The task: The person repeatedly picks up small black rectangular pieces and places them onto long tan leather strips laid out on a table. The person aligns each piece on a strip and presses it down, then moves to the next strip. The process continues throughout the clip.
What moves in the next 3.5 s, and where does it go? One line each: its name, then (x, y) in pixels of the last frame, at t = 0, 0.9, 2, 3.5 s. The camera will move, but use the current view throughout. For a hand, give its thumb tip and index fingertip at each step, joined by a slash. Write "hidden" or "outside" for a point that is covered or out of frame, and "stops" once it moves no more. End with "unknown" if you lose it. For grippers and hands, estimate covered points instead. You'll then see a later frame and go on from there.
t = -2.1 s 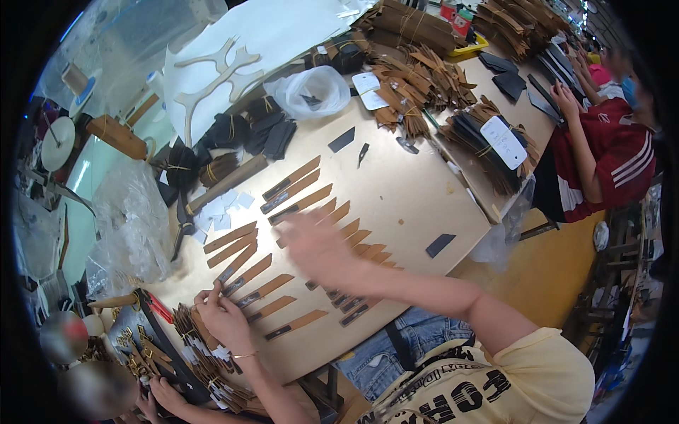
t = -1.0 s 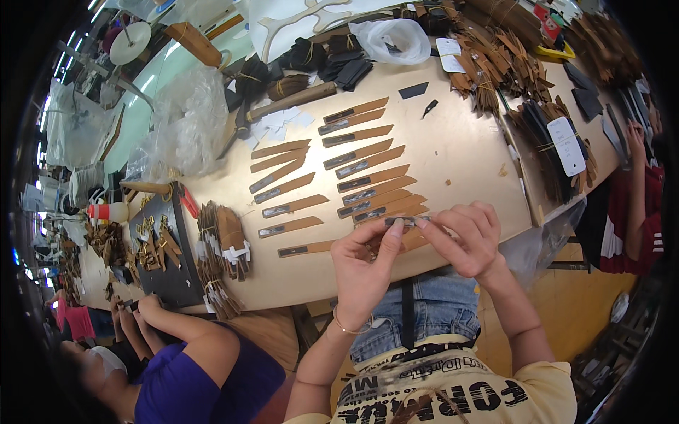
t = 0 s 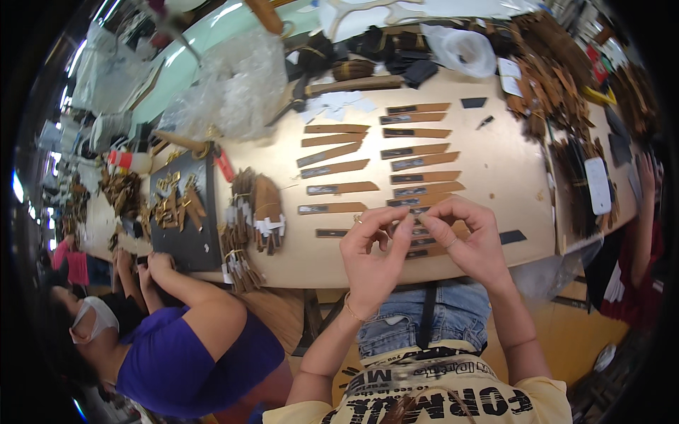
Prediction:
small black rectangular adhesive piece: (418, 212) (403, 215) (437, 241) (581, 279)
left hand: (404, 222)/(405, 210) (383, 232)/(387, 218) (425, 248)/(425, 237) (559, 274)/(571, 261)
right hand: (425, 223)/(425, 217) (417, 209)/(415, 213) (436, 256)/(447, 239) (588, 293)/(585, 286)

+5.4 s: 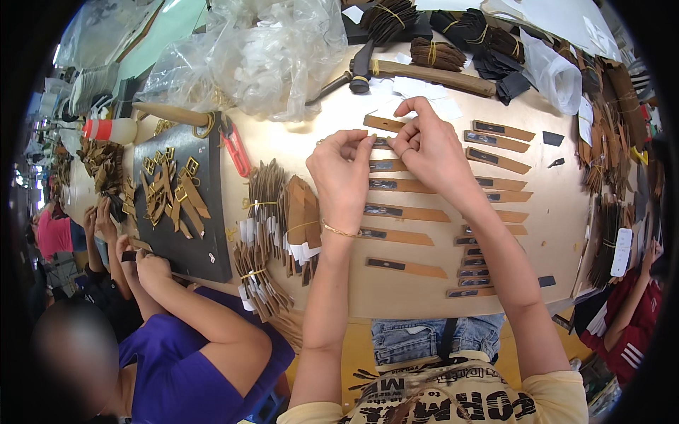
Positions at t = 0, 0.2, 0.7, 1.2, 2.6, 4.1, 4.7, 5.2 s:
small black rectangular adhesive piece: hidden hidden hidden hidden (578, 173) (545, 288) (543, 288) (535, 289)
left hand: (368, 139)/(363, 137) (369, 141)/(363, 138) (368, 141)/(360, 137) (346, 166)/(358, 138) (471, 230)/(484, 211) (532, 299)/(555, 293) (530, 302)/(555, 295) (532, 295)/(537, 288)
right hand: (399, 142)/(402, 120) (399, 142)/(404, 117) (399, 144)/(403, 117) (389, 151)/(382, 143) (574, 173)/(583, 173) (544, 308)/(553, 299) stops

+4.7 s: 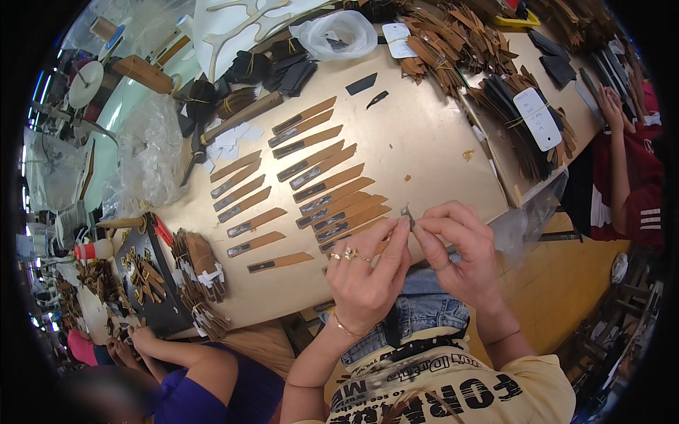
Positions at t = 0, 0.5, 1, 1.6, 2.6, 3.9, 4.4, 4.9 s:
small black rectangular adhesive piece: (408, 219) (403, 226) (332, 209) (274, 240) (217, 174) stops
left hand: (398, 241)/(407, 219) (387, 233)/(387, 223) (320, 217)/(324, 212) (298, 233)/(293, 219) (226, 175)/(226, 181) (226, 194)/(223, 173) (221, 193)/(223, 175) (284, 268)/(262, 244)
right hand: (419, 237)/(419, 225) (423, 238)/(425, 230) (547, 223)/(550, 232) (323, 224)/(312, 221) (242, 167)/(242, 143) (241, 168)/(238, 150) (268, 171)/(265, 159) (481, 189)/(482, 174)

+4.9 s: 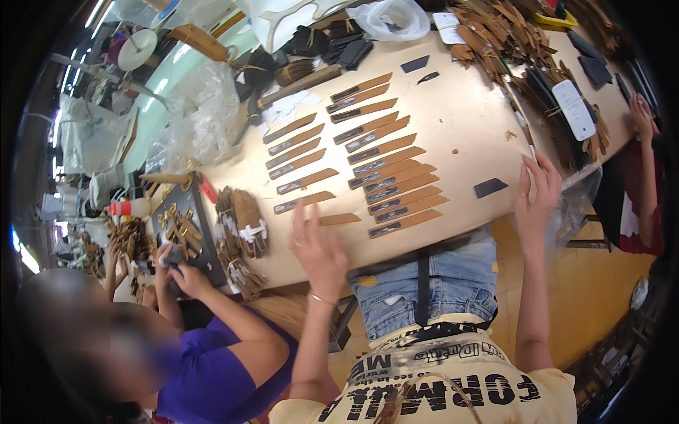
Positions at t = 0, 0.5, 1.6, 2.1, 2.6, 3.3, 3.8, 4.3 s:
black trapezoid patch: (490, 188) (488, 187) (453, 108) (442, 95) (431, 84) hidden hidden hidden
left hand: (328, 230)/(310, 204) (347, 249)/(326, 225) (349, 238)/(318, 216) (342, 246)/(311, 228) (340, 240)/(304, 226) (342, 245)/(323, 233) (344, 247)/(337, 236) (343, 244)/(336, 234)
right hand: (521, 172)/(522, 157) (488, 197)/(483, 180) (446, 142)/(456, 108) (421, 102)/(422, 77) (425, 117)/(426, 88) (379, 36)/(370, 25) (367, 67)/(359, 60) (363, 61)/(359, 60)

